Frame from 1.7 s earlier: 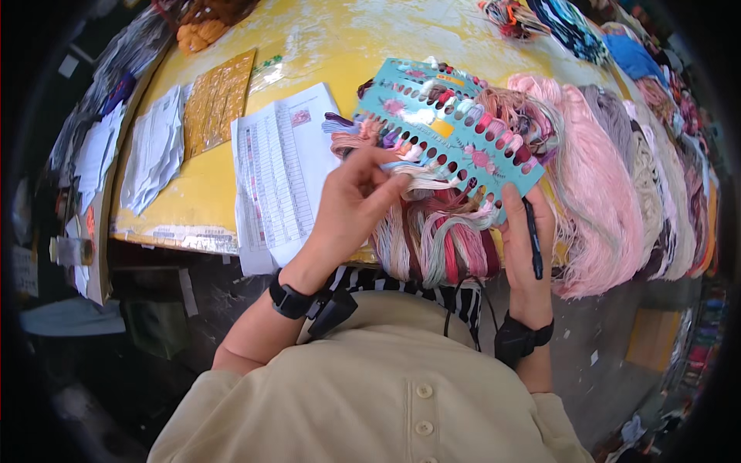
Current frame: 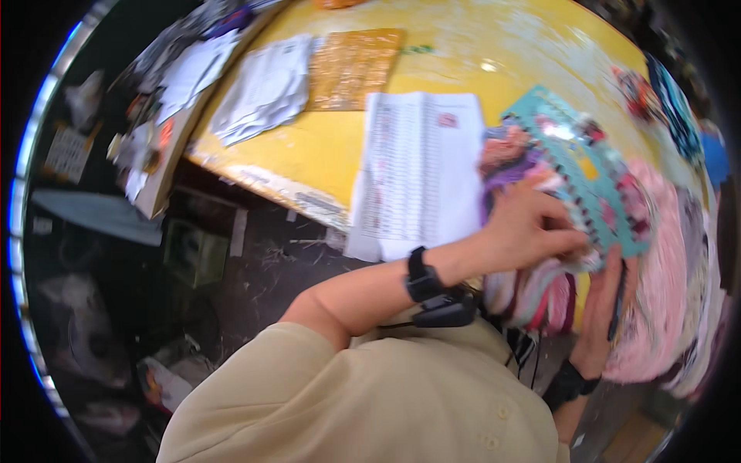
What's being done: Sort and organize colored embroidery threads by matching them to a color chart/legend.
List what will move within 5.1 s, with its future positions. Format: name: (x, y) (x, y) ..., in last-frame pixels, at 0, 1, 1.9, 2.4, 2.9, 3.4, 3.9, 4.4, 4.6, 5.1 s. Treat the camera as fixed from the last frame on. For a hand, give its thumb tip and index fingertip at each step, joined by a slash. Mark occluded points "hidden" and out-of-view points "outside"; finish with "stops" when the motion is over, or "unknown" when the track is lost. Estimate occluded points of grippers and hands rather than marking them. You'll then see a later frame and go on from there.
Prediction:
teal thread organizer card with floss: (579, 174) (560, 163) (563, 157) (565, 159) (563, 157) (559, 157) (554, 161) stops
dark pen: (617, 301) (601, 281) (612, 277) (617, 275) (616, 277) (615, 278) (606, 273) (605, 276) (605, 273) (602, 268)
left hand: (576, 241)/(567, 246) (557, 229)/(553, 226) (562, 220)/(554, 225) (558, 216)/(553, 214) (561, 214)/(554, 221) (560, 208)/(552, 225) (552, 229)/(558, 221) (552, 234)/(554, 234) (552, 230)/(555, 230) (550, 209)/(550, 225)
right hand: (613, 253)/(617, 231) (599, 241)/(594, 233) (607, 232)/(607, 214) (609, 230)/(609, 215) (606, 231)/(607, 215) (607, 231)/(606, 215) (599, 225)/(597, 209) (600, 223)/(594, 212) (599, 223)/(591, 212) (597, 221)/(587, 207)

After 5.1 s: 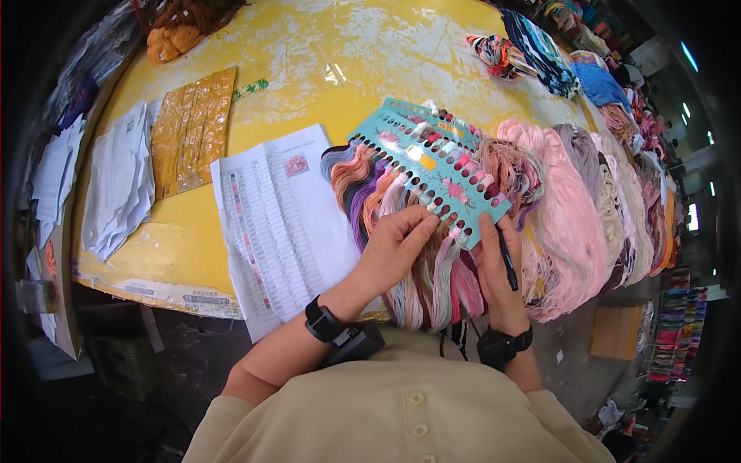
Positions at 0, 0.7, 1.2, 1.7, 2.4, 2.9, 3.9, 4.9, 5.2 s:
teal thread organizer card with floss: (431, 171) (426, 175) (440, 188) (470, 199) (529, 214) (532, 216) (537, 231) (530, 229) (571, 236)
dark pen: (506, 257) (508, 259) (557, 258) (492, 228) (536, 280) (539, 270) (542, 266) (535, 279) (562, 290)
left hand: (435, 220)/(440, 233) (436, 217)/(445, 237) (442, 224)/(442, 242) (374, 248)/(362, 214) (471, 262)/(467, 259) (477, 255)/(477, 262) (461, 246)/(463, 246) (464, 266)/(462, 270) (465, 283)/(463, 283)
right hand: (488, 216)/(474, 203) (491, 217)/(479, 201) (542, 219)/(532, 217) (481, 210)/(485, 206) (533, 231)/(528, 217) (529, 242)/(514, 229) (537, 231)/(527, 224) (533, 239)/(528, 230) (564, 251)/(563, 237)

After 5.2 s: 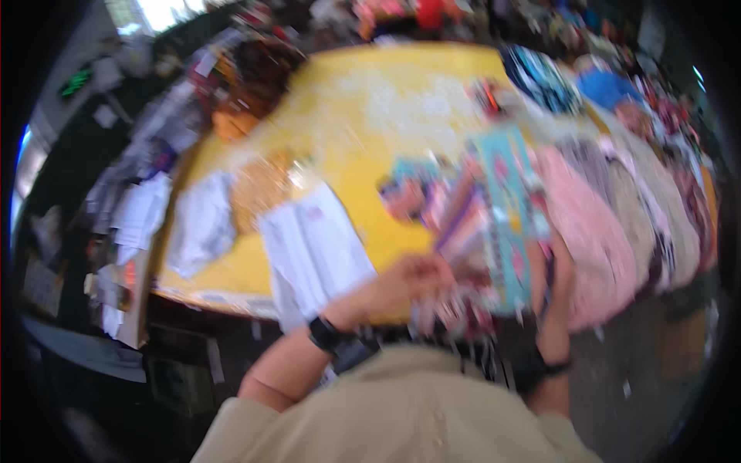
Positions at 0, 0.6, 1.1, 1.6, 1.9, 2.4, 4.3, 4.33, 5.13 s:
teal thread organizer card with floss: (507, 218) (558, 207) (581, 202) stops
teal thread organizer card with floss: (415, 170) (415, 170) (415, 170) (415, 170) (440, 179) (517, 119) (499, 206) (498, 209) (562, 212)
dark pen: (548, 281) (597, 250) (618, 234) (507, 249) (484, 181) (551, 129) (538, 239) (536, 240) (600, 229)
dark brown thread strands: (465, 278) (406, 239) (362, 211) (352, 228) (352, 223) (364, 207) (369, 207) (369, 207) (316, 266)
left hand: (450, 281)/(452, 284) (425, 245)/(431, 239) (291, 173)/(297, 176) (326, 220)/(334, 223) (342, 218)/(350, 223) (385, 215)/(393, 221) (432, 236)/(440, 238) (432, 236)/(441, 238) (227, 131)/(226, 138)

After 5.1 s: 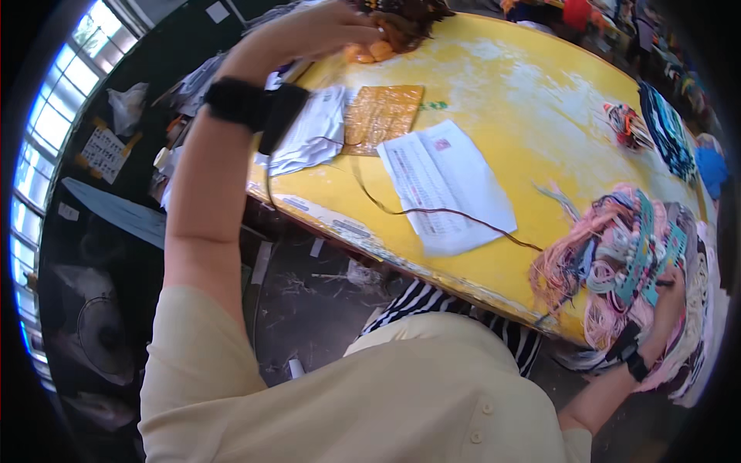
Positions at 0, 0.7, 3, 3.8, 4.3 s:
teal thread organizer card with floss: (639, 249) (631, 244) (632, 235) (634, 249) (628, 253)
dark pen: (663, 284) (678, 185) (630, 286) (649, 318) (633, 308)
dark brown thread strands: (411, 211) (499, 96) hidden (452, 94) (452, 94)
light brown thread strands: hidden hidden hidden (603, 262) (587, 261)
left hand: (348, 41)/(343, 50) (346, 93)/(351, 109) unknown
right hand: (668, 265)/(666, 262) (650, 140)/(642, 143) (630, 263)/(640, 262) (642, 273)/(650, 255) (632, 263)/(637, 258)

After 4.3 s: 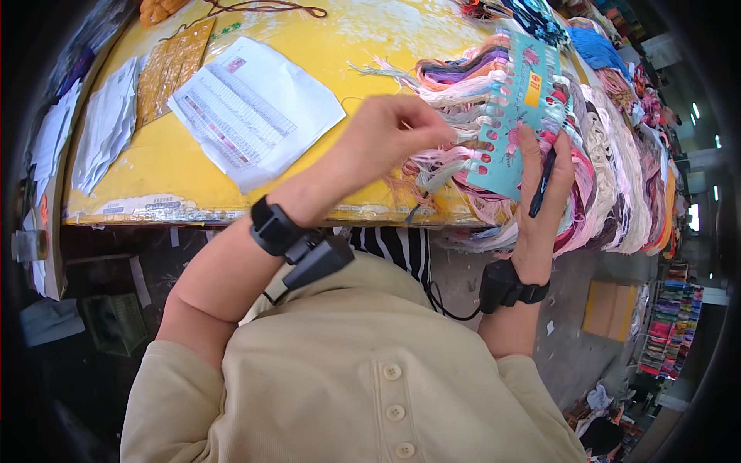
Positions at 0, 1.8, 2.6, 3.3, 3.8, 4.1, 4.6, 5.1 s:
teal thread organizer card with floss: hidden hidden (565, 157) (478, 130) (530, 142) (577, 190) (705, 174) (571, 99)
teal thread organizer card with floss: (521, 113) (583, 92) (465, 74) stops
dark pen: (543, 182) (597, 156) (590, 206) (511, 212) (533, 215) (611, 267) (610, 182) (594, 108)
light brown thread strands: (461, 135) (286, 82) (307, 98) (307, 98) (408, 136) (464, 91) (117, 68) (195, 113)
left hand: (441, 130)/(438, 133) (70, 76)/(79, 79) (451, 133)/(446, 142) (443, 165)/(444, 168) (417, 125)/(422, 133) (422, 46)/(437, 68) unknown
right hand: (527, 128)/(532, 124) (591, 114)/(590, 107) (576, 160)/(581, 151) (495, 167)/(499, 146) (529, 173)/(536, 159) (597, 209)/(611, 184) (710, 196)/(706, 176) (588, 81)/(574, 53)

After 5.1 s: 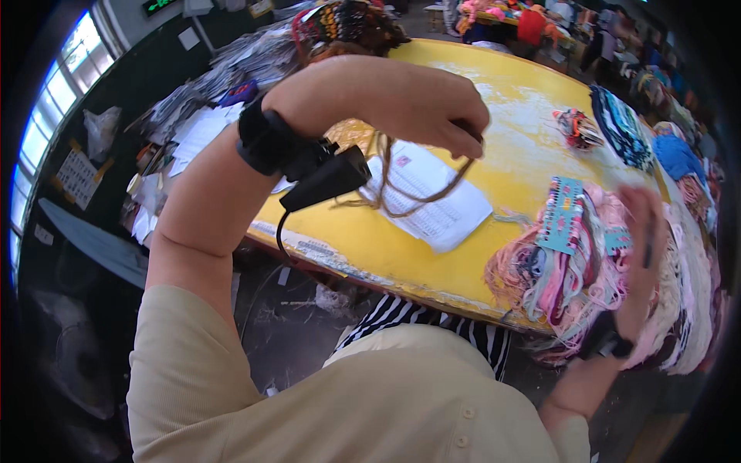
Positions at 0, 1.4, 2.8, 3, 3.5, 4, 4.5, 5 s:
printed color chart sheet: (426, 194) (426, 194) (426, 194) (426, 194) (426, 194) (419, 197) (448, 170) (453, 145)
dark pen: (648, 241) (602, 228) (526, 288) (551, 291) (575, 283) (502, 207) (506, 204) (524, 208)
light brown thread strands: (411, 203) (454, 260) (445, 248) (489, 128) (517, 64) (455, 84) stops
left hand: (479, 158)/(458, 142) (290, 319)/(294, 321) (424, 226)/(420, 231) (470, 40)/(476, 65) (517, 107)/(520, 83) (426, 262)/(419, 248) (408, 192)/(403, 181) (434, 173)/(442, 176)
right hand: (646, 219)/(640, 195) (573, 184)/(574, 191) (491, 266)/(494, 258) (532, 263)/(531, 258) (569, 253)/(565, 253) (485, 207)/(498, 193) (485, 182)/(488, 182) (512, 179)/(514, 185)

